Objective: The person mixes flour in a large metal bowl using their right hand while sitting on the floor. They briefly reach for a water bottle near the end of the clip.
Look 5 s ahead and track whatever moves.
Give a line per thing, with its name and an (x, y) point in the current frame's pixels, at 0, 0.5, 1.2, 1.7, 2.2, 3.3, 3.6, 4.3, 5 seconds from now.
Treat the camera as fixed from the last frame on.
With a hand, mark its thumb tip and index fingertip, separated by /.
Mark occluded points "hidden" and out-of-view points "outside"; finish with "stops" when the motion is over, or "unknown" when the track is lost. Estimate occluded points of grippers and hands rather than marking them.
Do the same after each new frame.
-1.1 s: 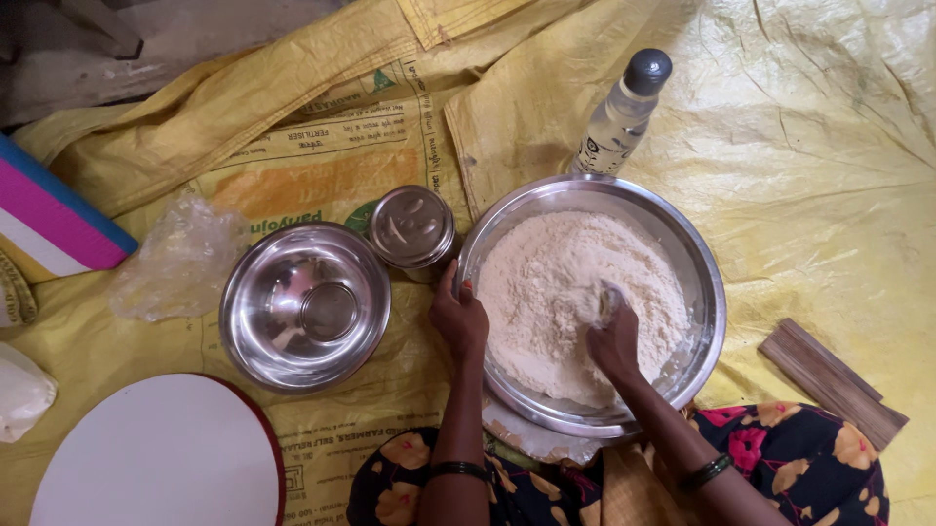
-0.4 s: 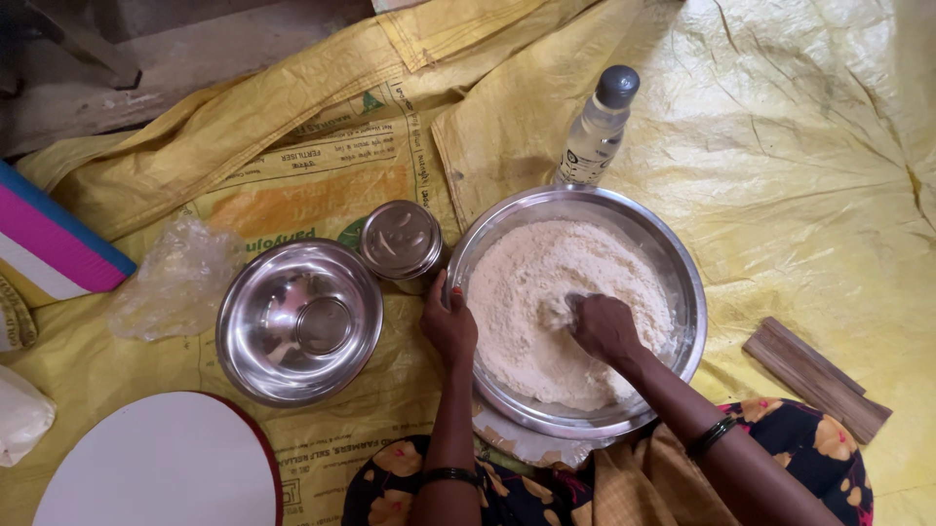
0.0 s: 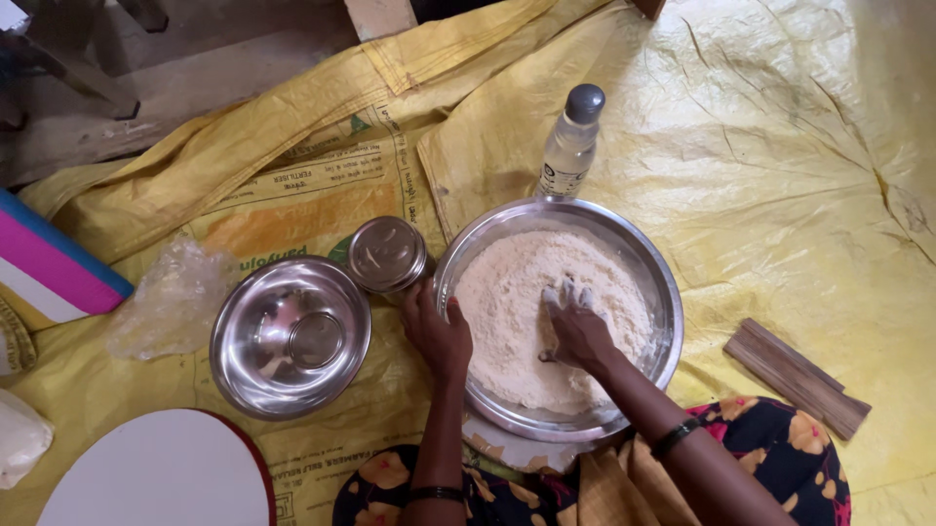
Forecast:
clear plastic water bottle with grey cap: (570, 148) (570, 148) (570, 148) (581, 170) (586, 164) (583, 167) (574, 168) stops
left hand: (451, 301)/(430, 281) (589, 393)/(593, 377) (631, 186)/(630, 143) (607, 123)/(603, 95) (614, 132)/(606, 103) (625, 132)/(602, 106) (624, 117)/(597, 108) (632, 117)/(603, 98) (610, 154)/(603, 107)
right hand: (551, 353)/(548, 289) (556, 348)/(555, 283) (560, 324)/(555, 316) (562, 333)/(555, 323) (567, 328)/(554, 315) (565, 331)/(552, 320) (562, 330)/(551, 317) (566, 331)/(552, 304) (594, 306)/(577, 300)

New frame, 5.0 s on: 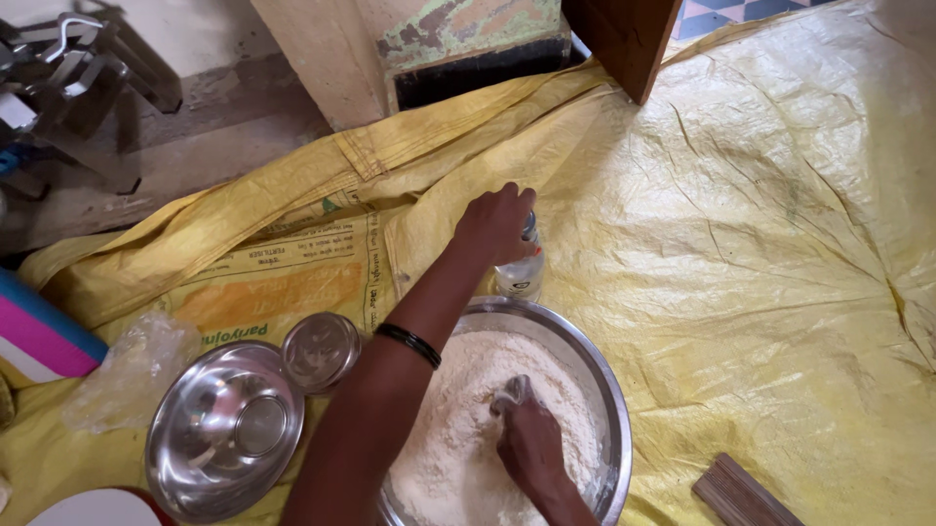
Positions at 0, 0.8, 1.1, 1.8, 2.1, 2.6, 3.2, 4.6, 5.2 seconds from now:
clear plastic water bottle with grey cap: (519, 262) (488, 342) (369, 507) outside outside outside hidden hidden outside
left hand: (532, 256)/(525, 207) (508, 288)/(471, 251) (396, 449)/(357, 412) outside/(176, 516) outside outside outside outside outside
right hand: (514, 420)/(498, 411) (556, 375)/(550, 364) (527, 375)/(525, 363) (373, 427)/(374, 406) (273, 393)/(267, 393) (238, 415)/(233, 415) (224, 433)/(222, 436) (252, 416)/(250, 422) (304, 392)/(297, 397)

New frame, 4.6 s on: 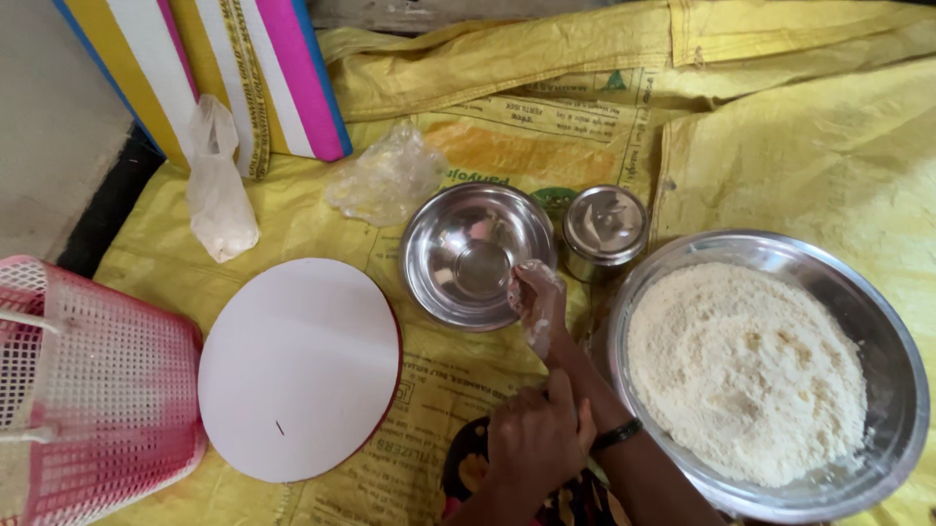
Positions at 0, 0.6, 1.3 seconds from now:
clear plastic water bottle with grey cap: hidden (580, 451) (575, 430)
left hand: (586, 408)/(552, 399) (582, 469)/(568, 435) (568, 451)/(549, 409)
right hand: (523, 268)/(520, 272) (590, 263)/(582, 266) (635, 270)/(626, 272)

